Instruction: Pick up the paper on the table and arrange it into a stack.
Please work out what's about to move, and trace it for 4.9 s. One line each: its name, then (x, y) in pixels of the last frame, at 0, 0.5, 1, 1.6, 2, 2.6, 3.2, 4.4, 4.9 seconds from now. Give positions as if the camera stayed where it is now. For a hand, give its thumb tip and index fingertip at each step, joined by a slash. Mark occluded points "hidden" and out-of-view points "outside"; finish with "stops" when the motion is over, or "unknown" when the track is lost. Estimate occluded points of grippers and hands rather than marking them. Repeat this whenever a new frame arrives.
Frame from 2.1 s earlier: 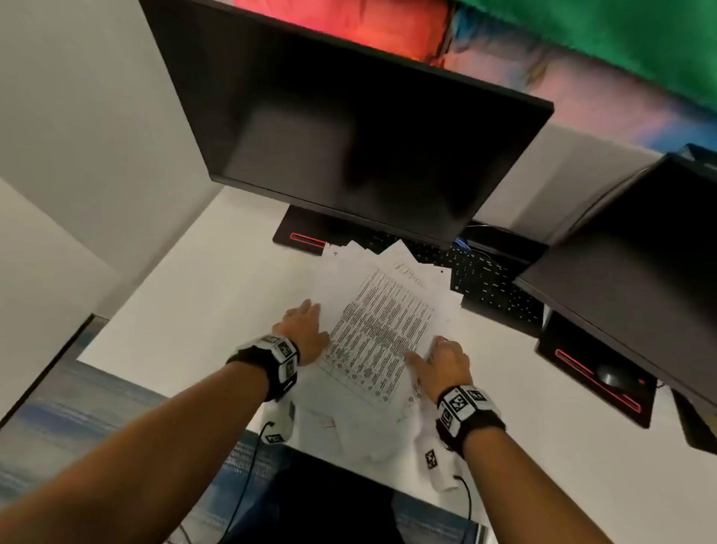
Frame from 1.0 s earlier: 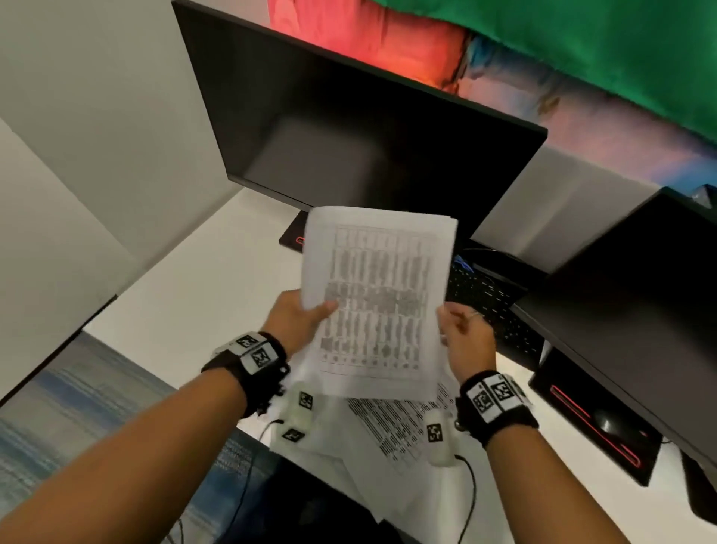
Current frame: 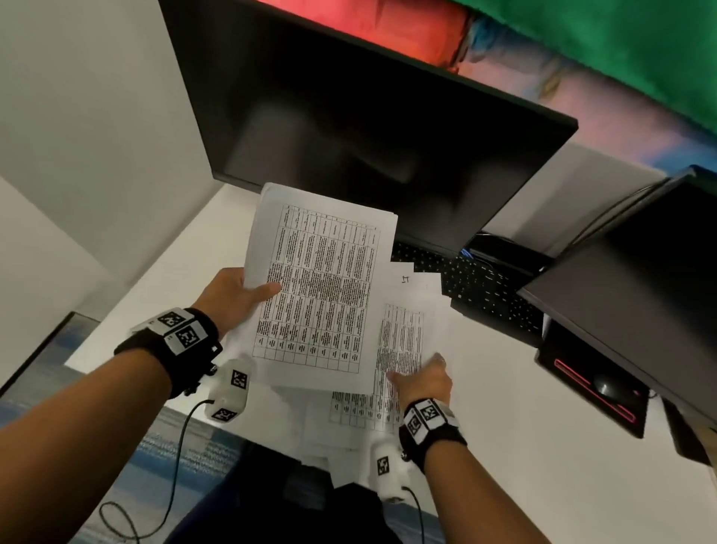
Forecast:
stack of printed white paper sheets: (319, 287) (325, 335) (348, 321) (308, 293) (332, 327) (342, 326) (297, 302) (386, 302) (338, 318)
left hand: (281, 283)/(255, 297) (287, 327)/(283, 330) (302, 334)/(297, 328) (262, 306)/(259, 302) (293, 325)/(288, 321) (293, 319)/(285, 305) (239, 308)/(234, 301) (295, 334)/(294, 321) (296, 323)/(286, 307)
right hand: (386, 373)/(433, 360) (506, 317)/(528, 310) (409, 366)/(453, 363) (402, 356)/(428, 346) (521, 288)/(546, 276) (398, 347)/(435, 337) (378, 367)/(436, 348) (482, 301)/(494, 289) (402, 352)/(422, 343)

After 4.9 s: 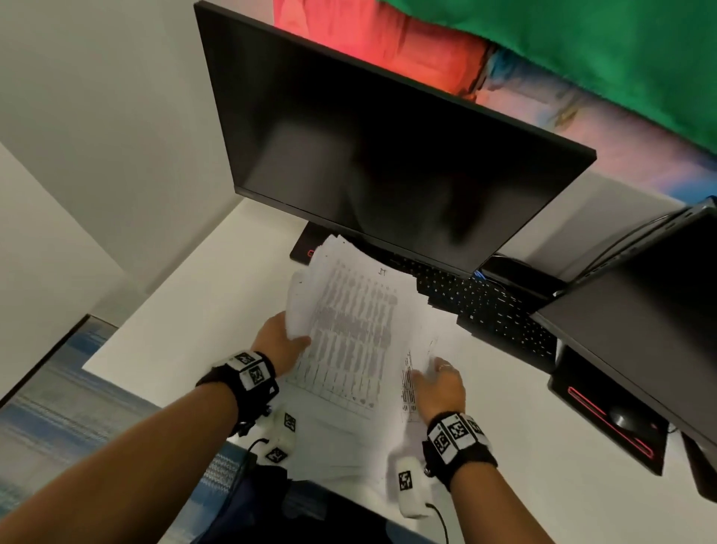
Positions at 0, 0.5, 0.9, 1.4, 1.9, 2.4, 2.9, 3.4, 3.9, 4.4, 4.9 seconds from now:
stack of printed white paper sheets: (350, 334) (305, 314) (296, 307) (293, 319) (392, 326) (363, 303) (364, 311) (393, 300) (347, 263) (304, 265) (298, 258)
left hand: (307, 337)/(299, 321) (258, 322)/(248, 315) (247, 317)/(239, 310) (247, 331)/(242, 321) (306, 345)/(306, 328) (307, 313)/(302, 294) (329, 316)/(309, 274) (339, 277)/(314, 258) (292, 248)/(283, 270) (254, 258)/(245, 278) (251, 254)/(242, 274)
right hand: (412, 372)/(432, 363) (381, 382)/(431, 372) (370, 368)/(419, 369) (422, 347)/(434, 341) (444, 337)/(461, 327) (401, 338)/(434, 318) (400, 319)/(430, 284) (435, 313)/(454, 297) (385, 394)/(430, 358) (382, 414)/(424, 388) (392, 382)/(435, 382)

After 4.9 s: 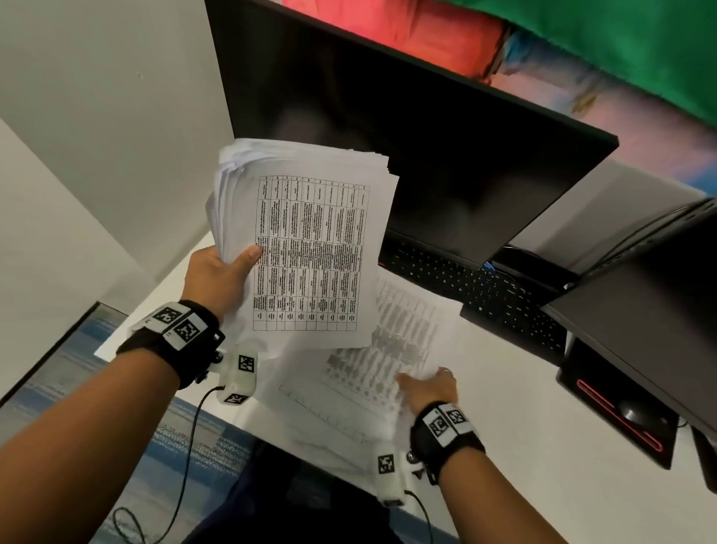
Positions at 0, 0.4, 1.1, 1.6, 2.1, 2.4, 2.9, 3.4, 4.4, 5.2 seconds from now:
stack of printed white paper sheets: (307, 247) (302, 249) (344, 336) (412, 291) (356, 320) (380, 269) (394, 272) (390, 282) (308, 329) (321, 337)
left hand: (260, 242)/(252, 263) (255, 242)/(249, 255) (307, 315)/(293, 334) (298, 293)/(306, 316) (317, 325)/(305, 306) (317, 273)/(316, 252) (333, 265)/(328, 261) (340, 289)/(335, 286) (272, 321)/(259, 335) (277, 337)/(266, 328)
right hand: (400, 372)/(442, 373) (373, 364)/(426, 369) (496, 310)/(504, 297) (472, 299)/(479, 278) (407, 347)/(424, 339) (418, 294)/(434, 278) (439, 291)/(451, 276) (413, 304)/(431, 292) (459, 309)/(474, 303) (415, 356)/(450, 356)

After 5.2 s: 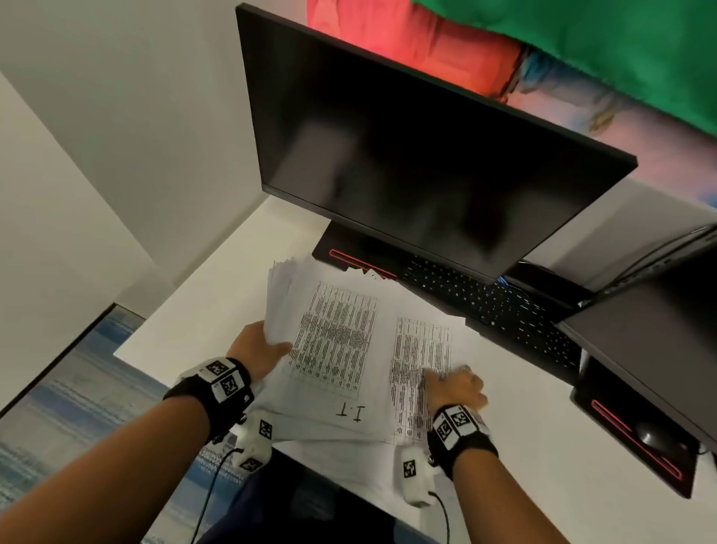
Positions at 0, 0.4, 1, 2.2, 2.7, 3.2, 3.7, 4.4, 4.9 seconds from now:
stack of printed white paper sheets: (333, 345) (318, 340) (322, 338) (324, 343) (324, 342) (337, 347) (331, 350) (317, 347) (342, 351)
left hand: (290, 344)/(279, 335) (273, 342)/(265, 336) (273, 339)/(265, 332) (281, 331)/(271, 321) (279, 332)/(268, 323) (291, 337)/(284, 327) (303, 326)/(287, 328) (279, 333)/(269, 325) (299, 335)/(289, 327)
right hand: (426, 369)/(461, 370) (416, 373)/(456, 378) (497, 300)/(509, 284) (415, 373)/(467, 380) (394, 375)/(425, 386) (518, 294)/(538, 278) (395, 355)/(411, 346) (397, 376)/(408, 368) (550, 295)/(566, 271)

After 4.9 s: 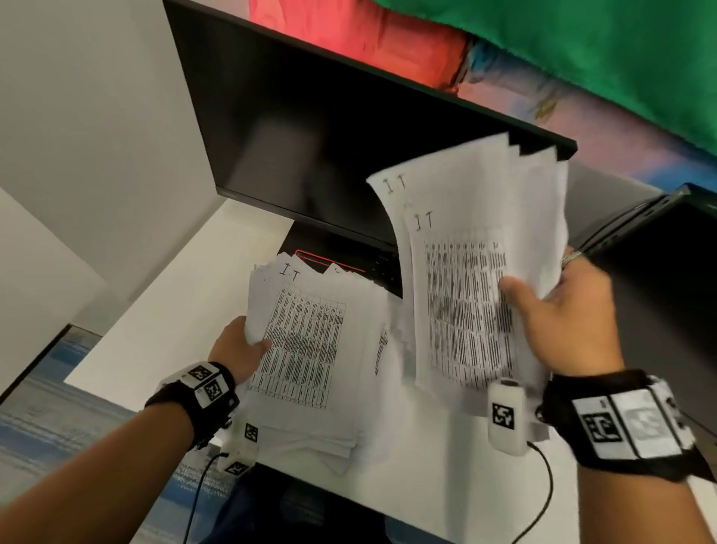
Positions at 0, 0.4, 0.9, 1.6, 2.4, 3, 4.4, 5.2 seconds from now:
stack of printed white paper sheets: (311, 353) (349, 334) (328, 350) (364, 312) (309, 263) (237, 365) (314, 365) (319, 376)
left hand: (268, 340)/(257, 333) (270, 328)/(272, 345) (291, 335)/(281, 320) (314, 300)/(311, 277) (265, 257)/(260, 261) (199, 347)/(184, 359) (266, 354)/(243, 341) (285, 356)/(273, 343)
right hand: (506, 280)/(519, 256) (416, 323)/(428, 303) (368, 364)/(407, 339) (403, 320)/(432, 294) (357, 378)/(434, 361) (379, 367)/(417, 382) (401, 372)/(459, 376) (468, 278)/(482, 264)

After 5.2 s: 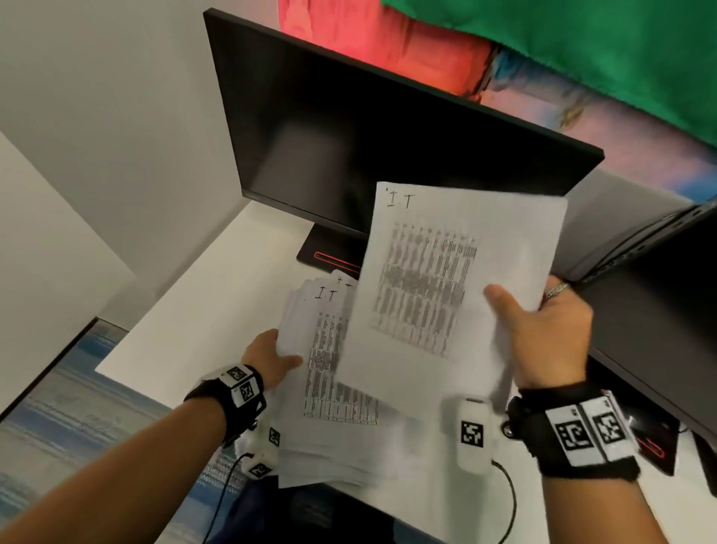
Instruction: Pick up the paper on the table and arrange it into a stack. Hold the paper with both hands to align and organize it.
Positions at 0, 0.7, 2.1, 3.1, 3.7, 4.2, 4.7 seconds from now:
stack of printed white paper sheets: (336, 376) (367, 382) (376, 369) (405, 327) (407, 331) (404, 324) (405, 323)
left hand: (302, 356)/(291, 342) (322, 339)/(305, 338) (349, 326)/(345, 316) (344, 266)/(335, 247) (355, 256)/(363, 254) (343, 241)/(348, 231) (339, 237)/(351, 244)
right hand: (489, 283)/(503, 270) (436, 377)/(440, 374) (415, 358)/(458, 338) (469, 319)/(497, 302) (496, 315)/(498, 306) (487, 316)/(493, 309) (488, 303)/(489, 303)

